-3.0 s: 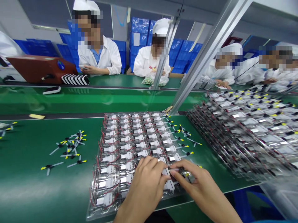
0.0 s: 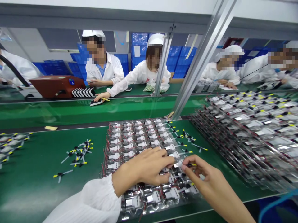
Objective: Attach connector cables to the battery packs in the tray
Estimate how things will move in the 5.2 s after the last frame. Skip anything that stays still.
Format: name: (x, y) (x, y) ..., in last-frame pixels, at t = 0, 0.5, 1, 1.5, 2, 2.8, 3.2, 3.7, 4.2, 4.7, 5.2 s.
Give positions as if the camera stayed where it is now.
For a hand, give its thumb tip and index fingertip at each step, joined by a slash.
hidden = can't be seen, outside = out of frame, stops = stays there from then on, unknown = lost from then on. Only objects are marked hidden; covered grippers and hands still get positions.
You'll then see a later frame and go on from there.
black connector cable with yellow tip: (189, 165) (179, 165) (178, 166) (178, 166) (178, 166) (179, 166) (179, 166) (179, 166) (179, 166) (179, 166) hidden
black connector cable with yellow tip: (81, 164) (81, 164) (81, 164) (81, 164) (81, 164) (80, 164) (79, 164) (131, 187) (182, 185) (190, 158) (179, 155)
left hand: (169, 175)/(168, 169) (167, 176)/(166, 167) (167, 176)/(165, 168) (167, 175)/(164, 168) (168, 173)/(162, 170) (102, 156)/(109, 149) (75, 169)/(79, 166) (122, 189)/(127, 190) (169, 181)/(165, 183) (158, 155)/(162, 157) (158, 157)/(165, 159)
right hand: (183, 165)/(183, 168) (172, 166)/(170, 169) (171, 166)/(169, 170) (171, 166)/(169, 171) (170, 166)/(169, 170) (198, 168)/(195, 164) (195, 167)/(192, 164) unknown

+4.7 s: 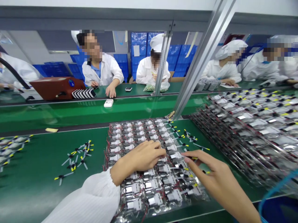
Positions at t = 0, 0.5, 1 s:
black connector cable with yellow tip: (192, 159) (180, 156) (180, 156)
right hand: (186, 159)/(183, 159) (177, 156)/(173, 157) (175, 156)/(173, 158)

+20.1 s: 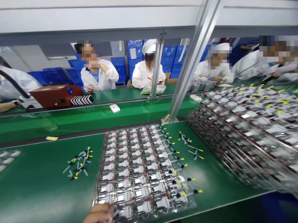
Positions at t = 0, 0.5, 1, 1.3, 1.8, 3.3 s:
black connector cable with yellow tip: hidden hidden hidden (171, 177) (180, 171) (162, 163)

